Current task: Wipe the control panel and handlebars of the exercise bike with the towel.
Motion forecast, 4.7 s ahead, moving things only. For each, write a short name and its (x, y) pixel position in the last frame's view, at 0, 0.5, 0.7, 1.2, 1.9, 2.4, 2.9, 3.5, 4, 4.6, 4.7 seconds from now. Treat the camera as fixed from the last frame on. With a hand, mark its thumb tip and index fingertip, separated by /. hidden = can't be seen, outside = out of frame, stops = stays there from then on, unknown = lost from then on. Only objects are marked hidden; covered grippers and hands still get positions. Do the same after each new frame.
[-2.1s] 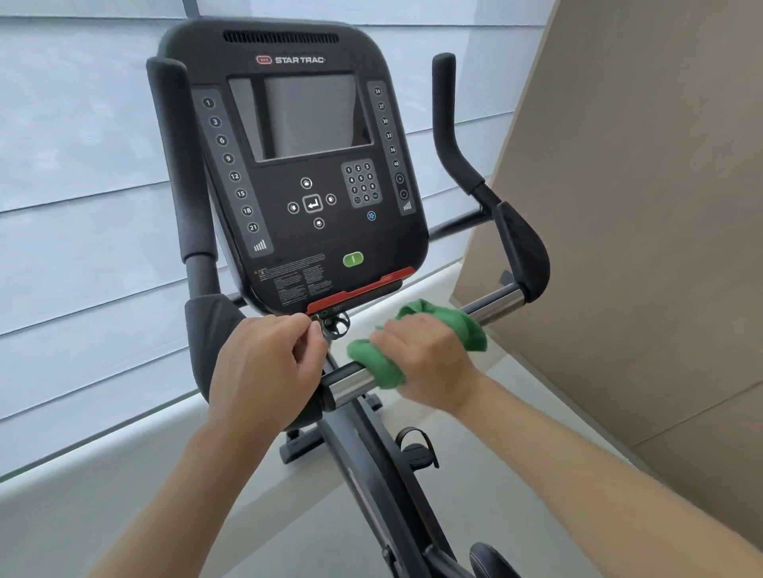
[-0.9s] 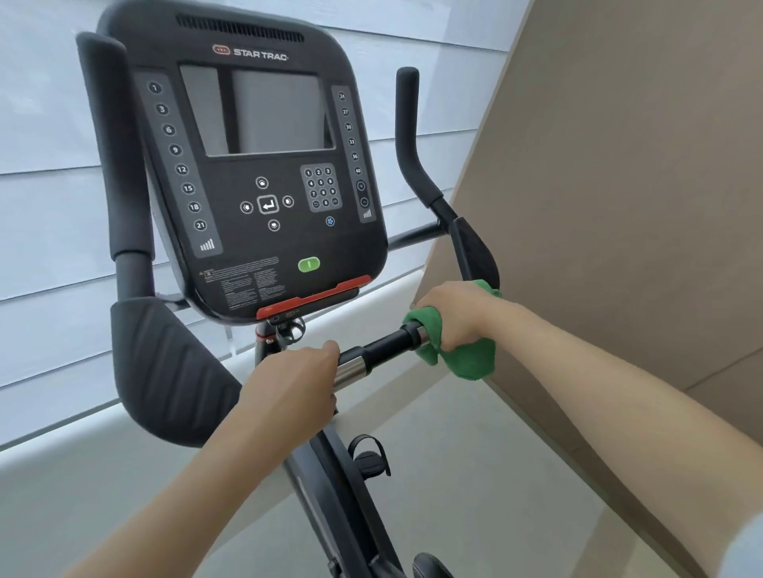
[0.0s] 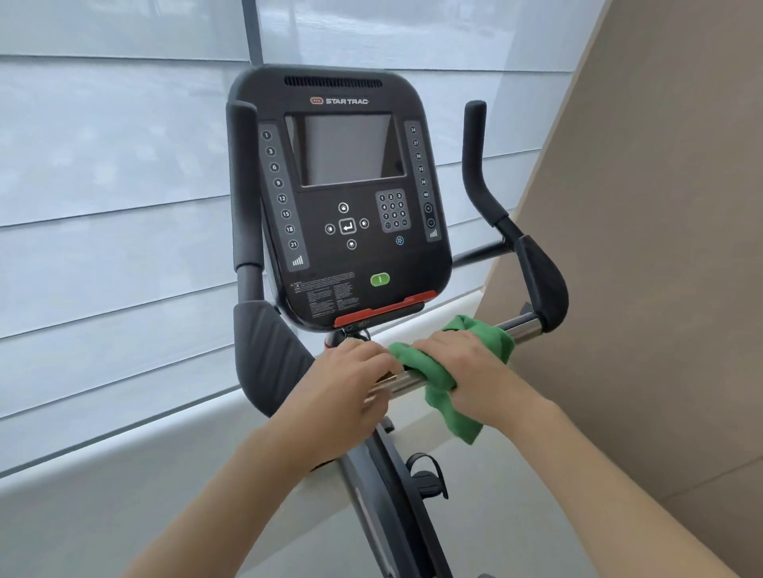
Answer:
green towel: (453, 364) (289, 301) (250, 297) (285, 345) (261, 333) (275, 383) outside hidden hidden hidden hidden
left hand: (389, 388)/(402, 370) (213, 323)/(236, 308) (174, 293)/(199, 277) (273, 264)/(290, 268) (221, 292)/(242, 282) (231, 325)/(244, 330) (281, 531)/(300, 531) unknown
right hand: (450, 381)/(416, 358) (308, 282)/(300, 259) (235, 300)/(250, 280) (281, 343)/(280, 316) (258, 357)/(266, 293) (253, 425)/(251, 363) outside unknown

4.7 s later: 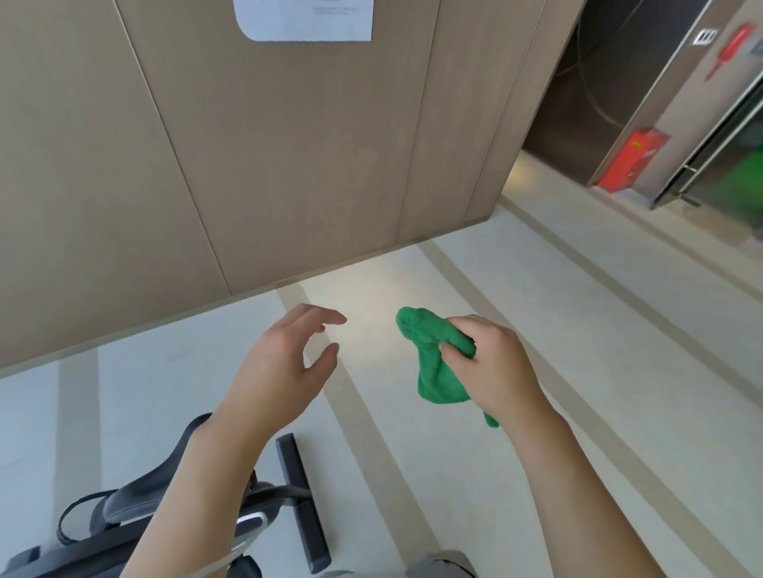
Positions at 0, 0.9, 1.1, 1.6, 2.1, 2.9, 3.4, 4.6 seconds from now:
green towel: (438, 354) (485, 219) (458, 207) (373, 153) (287, 121) (174, 107) (45, 132) outside
left hand: (332, 345)/(345, 324) (408, 214)/(409, 202) (385, 201)/(388, 191) (297, 145)/(301, 136) (219, 130)/(221, 120) (134, 125)/(125, 121) outside outside
right hand: (450, 346)/(439, 341) (493, 217)/(485, 211) (466, 204)/(458, 199) (381, 150)/(371, 144) (296, 117)/(285, 114) (183, 103)/(168, 102) (55, 124)/(34, 125) outside

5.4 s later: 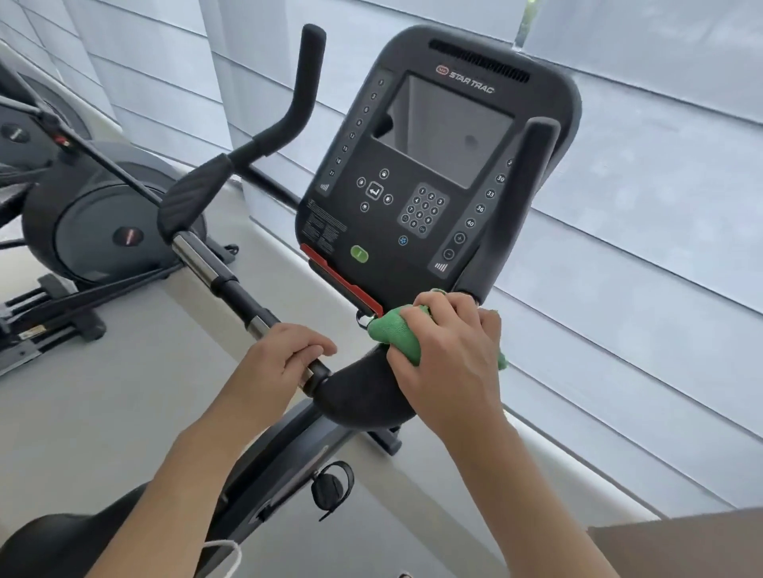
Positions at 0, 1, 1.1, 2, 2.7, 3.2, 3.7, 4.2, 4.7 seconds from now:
green towel: (411, 337) (378, 364) (413, 324) (359, 385) (341, 381) (408, 315) (338, 369) (400, 322) (353, 399)
left hand: (309, 346)/(333, 352) (313, 382)/(324, 370) (315, 383)/(324, 370) (311, 389)/(321, 368) (306, 387)/(313, 344) (308, 384)/(312, 346) (307, 387)/(305, 343) (300, 380)/(303, 342) (300, 381)/(303, 344)
right hand: (402, 344)/(404, 326) (376, 352)/(383, 334) (405, 306)/(413, 300) (354, 379)/(370, 361) (329, 384)/(339, 370) (403, 292)/(413, 293) (318, 385)/(331, 375) (424, 322)/(399, 316) (354, 448)/(336, 393)

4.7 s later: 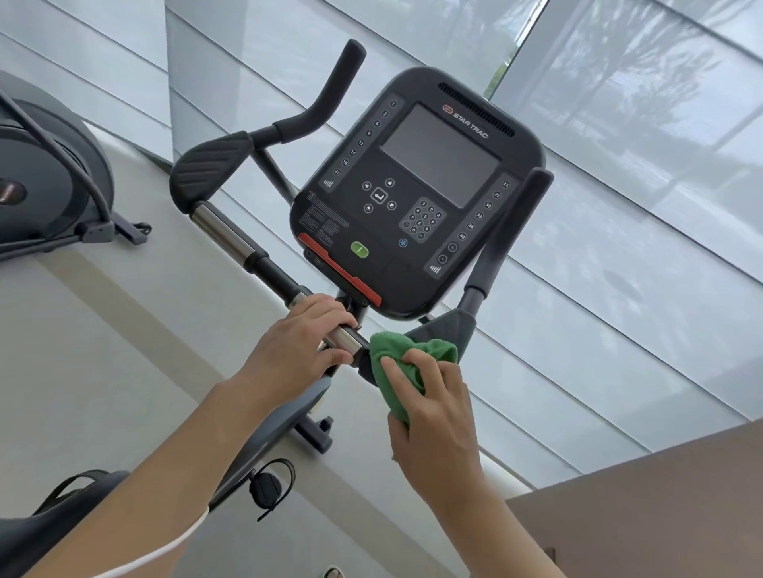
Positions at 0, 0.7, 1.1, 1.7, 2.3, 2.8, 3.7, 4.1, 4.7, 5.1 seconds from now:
green towel: (405, 366) (438, 328) (421, 402) (458, 335) (441, 349) (444, 342) (397, 338) (408, 374) (529, 251) (523, 194)
left hand: (349, 353)/(352, 320) (348, 355)/(354, 322) (350, 354)/(354, 321) (347, 353)/(353, 321) (350, 354)/(354, 321) (349, 353)/(355, 319) (349, 354)/(349, 319) (361, 342)/(366, 321) (455, 314)/(467, 300) (480, 317)/(478, 297)
right hand: (404, 407)/(394, 360) (441, 292)/(443, 289) (416, 386)/(420, 365) (450, 338)/(471, 310) (451, 323)/(460, 301) (440, 358)/(448, 318) (364, 360)/(370, 325) (411, 393)/(396, 375) (533, 272)/(533, 233) (512, 188)/(519, 160)

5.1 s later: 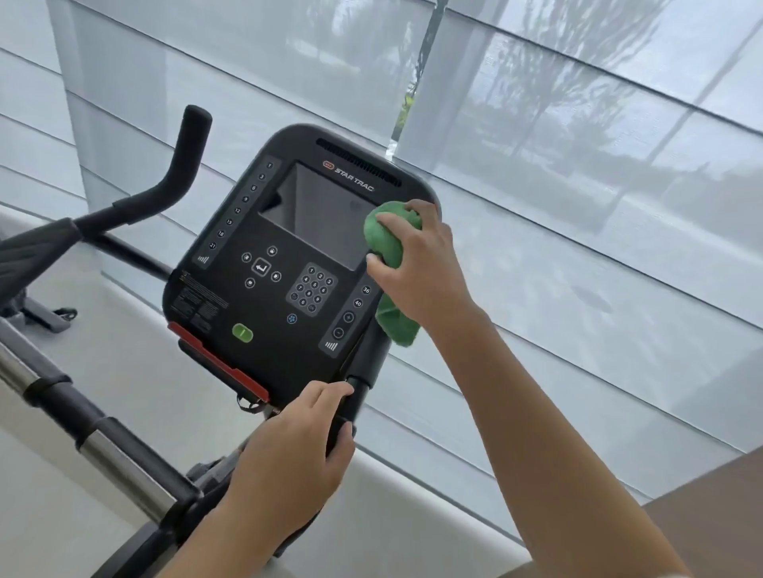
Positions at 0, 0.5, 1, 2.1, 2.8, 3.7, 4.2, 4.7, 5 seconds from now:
green towel: (392, 256) (406, 254) (395, 277) (395, 262) (384, 399) (414, 285) (413, 395) (414, 265) (390, 382)
left hand: (350, 426)/(352, 394) (350, 424)/(348, 392) (350, 422)/(346, 389) (307, 397)/(310, 409) (305, 402)/(317, 413) (352, 359)/(362, 359) (348, 366)/(357, 367) (335, 362)/(347, 360) (335, 363)/(348, 360)
right hand: (375, 252)/(381, 218) (386, 232)/(393, 219) (384, 249)/(381, 236) (382, 291)/(371, 277) (396, 418)/(377, 386) (419, 267)/(428, 240) (407, 391)/(415, 349) (403, 291)/(391, 248) (395, 404)/(364, 367)

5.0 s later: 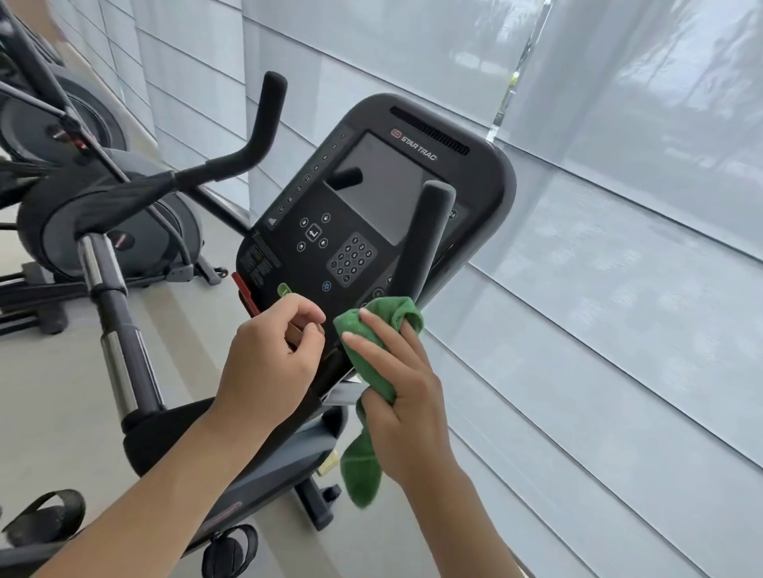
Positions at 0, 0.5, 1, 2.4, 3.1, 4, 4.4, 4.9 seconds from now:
green towel: (374, 364) (393, 237) (339, 332) (423, 230) (365, 314) (351, 356) (337, 338) (336, 339)
left hand: (313, 325)/(325, 324) (310, 324)/(321, 326) (278, 310)/(295, 307) (317, 323)/(316, 343) (305, 317)/(312, 316) (287, 319)/(297, 313) (221, 385)/(217, 418) (220, 386)/(203, 428)
right hand: (376, 391)/(344, 337) (379, 266)/(377, 249) (333, 311)/(334, 334) (419, 265)/(389, 263) (349, 353)/(328, 327) (342, 372)/(327, 353) (334, 381)/(301, 359) (325, 374)/(301, 362)

